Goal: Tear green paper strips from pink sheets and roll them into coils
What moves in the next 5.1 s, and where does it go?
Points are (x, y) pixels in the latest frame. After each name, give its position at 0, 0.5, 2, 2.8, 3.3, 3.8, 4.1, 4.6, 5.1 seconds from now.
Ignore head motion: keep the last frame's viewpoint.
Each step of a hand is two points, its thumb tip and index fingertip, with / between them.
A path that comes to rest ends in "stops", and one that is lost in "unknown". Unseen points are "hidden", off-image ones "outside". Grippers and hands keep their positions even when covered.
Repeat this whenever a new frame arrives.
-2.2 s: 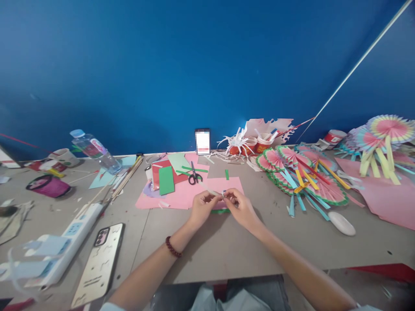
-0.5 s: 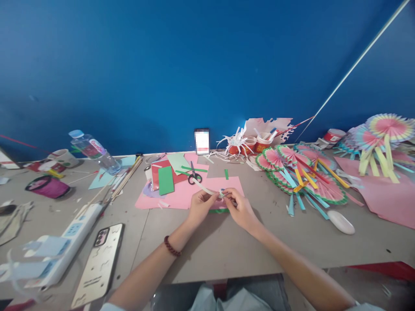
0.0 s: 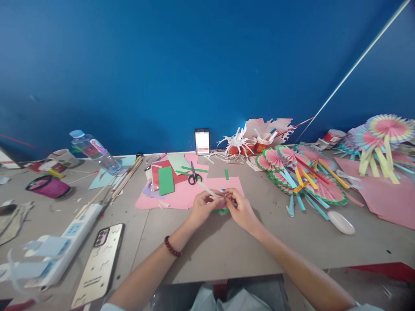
light green paper strip: (209, 190) (207, 191) (205, 189) (204, 190) (208, 192) (205, 192) (209, 202) (208, 209) (209, 210)

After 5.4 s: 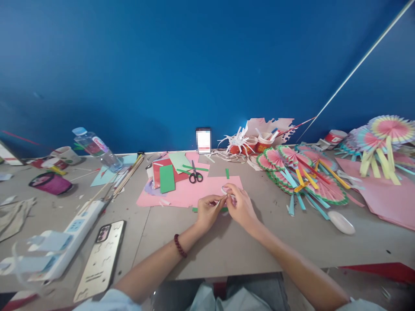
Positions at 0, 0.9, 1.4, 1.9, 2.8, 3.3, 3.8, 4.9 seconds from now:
light green paper strip: (215, 206) (204, 193) (206, 209) (214, 224) (208, 191) (208, 190) (213, 191) (228, 199)
thin roll of white tape: (226, 190) (224, 189) (225, 192) (250, 179) (257, 178) stops
left hand: (228, 198)/(227, 200) (226, 195)/(226, 197) (227, 200)/(227, 204) (235, 212)/(233, 219) (227, 196)/(224, 204) (227, 197)/(221, 203) (215, 186)/(211, 194) (214, 187)/(212, 192)
right hand: (230, 197)/(222, 189) (227, 197)/(223, 190) (227, 199)/(223, 191) (246, 183)/(244, 177) (223, 200)/(226, 204) (224, 199)/(226, 203) (226, 201)/(231, 207) (226, 199)/(230, 201)

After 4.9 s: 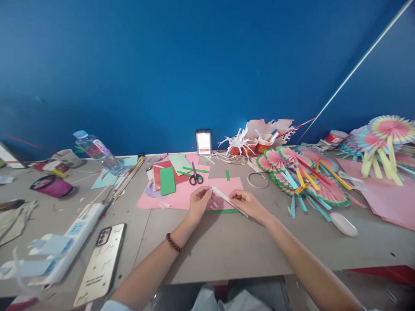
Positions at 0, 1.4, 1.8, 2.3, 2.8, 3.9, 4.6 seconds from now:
light green paper strip: (228, 200) (231, 202) (232, 203) (226, 196) (217, 182) (215, 194) (216, 199)
white tape backing strip: hidden hidden hidden hidden (241, 180) (240, 141) hidden
left hand: (215, 188)/(213, 194) (224, 199)/(225, 203) (225, 199)/(226, 204) (223, 197)/(222, 200) (204, 182)/(202, 187) (211, 189)/(207, 194) (208, 190)/(206, 194)
right hand: (227, 201)/(231, 203) (227, 197)/(223, 200) (227, 198)/(224, 202) (229, 194)/(230, 198) (253, 179)/(254, 181) (237, 141)/(235, 143) (221, 160)/(218, 165)

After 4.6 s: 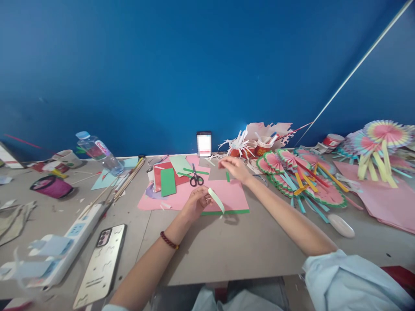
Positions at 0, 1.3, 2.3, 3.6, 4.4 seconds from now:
light green paper strip: (217, 200) (220, 206) (210, 212) stops
left hand: (210, 191)/(208, 195) (201, 226)/(206, 219) (209, 235)/(213, 222) (208, 234)/(210, 221) (208, 233)/(208, 218)
right hand: (222, 162)/(219, 167) (215, 208)/(221, 206) (210, 213)/(215, 213) stops

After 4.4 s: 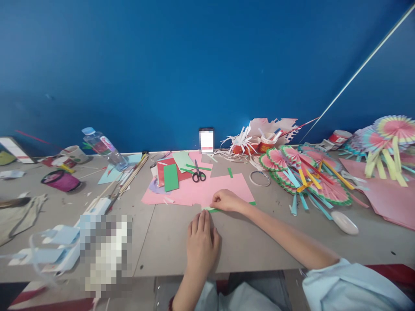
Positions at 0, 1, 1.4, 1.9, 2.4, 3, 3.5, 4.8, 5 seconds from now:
light green paper strip: (211, 208) (218, 205) (219, 207) (219, 207) (219, 207) (222, 206) (224, 206) stops
left hand: (209, 228)/(210, 212) (208, 226)/(208, 210) (208, 225)/(209, 210) (209, 225)/(210, 208) (210, 225)/(212, 209) (217, 226)/(216, 207) (219, 226)/(217, 207) (227, 224)/(226, 206) (227, 223)/(226, 206)
right hand: (212, 206)/(213, 209) (220, 205)/(219, 205) (222, 206)/(222, 205) (222, 206)/(222, 206) (222, 206)/(223, 206) (225, 205)/(226, 205) (230, 204)/(230, 205) (233, 203)/(233, 203) (235, 203)/(236, 203)

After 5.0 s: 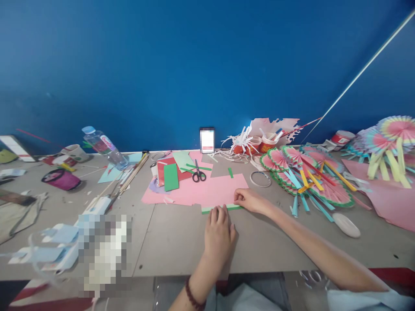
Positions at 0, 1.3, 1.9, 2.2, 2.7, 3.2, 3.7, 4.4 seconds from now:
light green paper sheet: (183, 161) (183, 161) (183, 161) (183, 161) (184, 158) (195, 159) (202, 160) (176, 156)
left hand: (227, 224)/(226, 206) (219, 224)/(221, 207) (211, 216)/(211, 207) (190, 168)/(189, 168) (186, 169)/(186, 165) (193, 169)/(198, 163) (198, 168)/(201, 165) (168, 162)/(171, 157)
right hand: (235, 203)/(236, 203) (239, 220)/(226, 207) (239, 220)/(229, 207) (238, 221)/(229, 207) (239, 221)/(229, 208) (226, 203)/(218, 199) (219, 195)/(212, 190) (220, 197)/(213, 193)

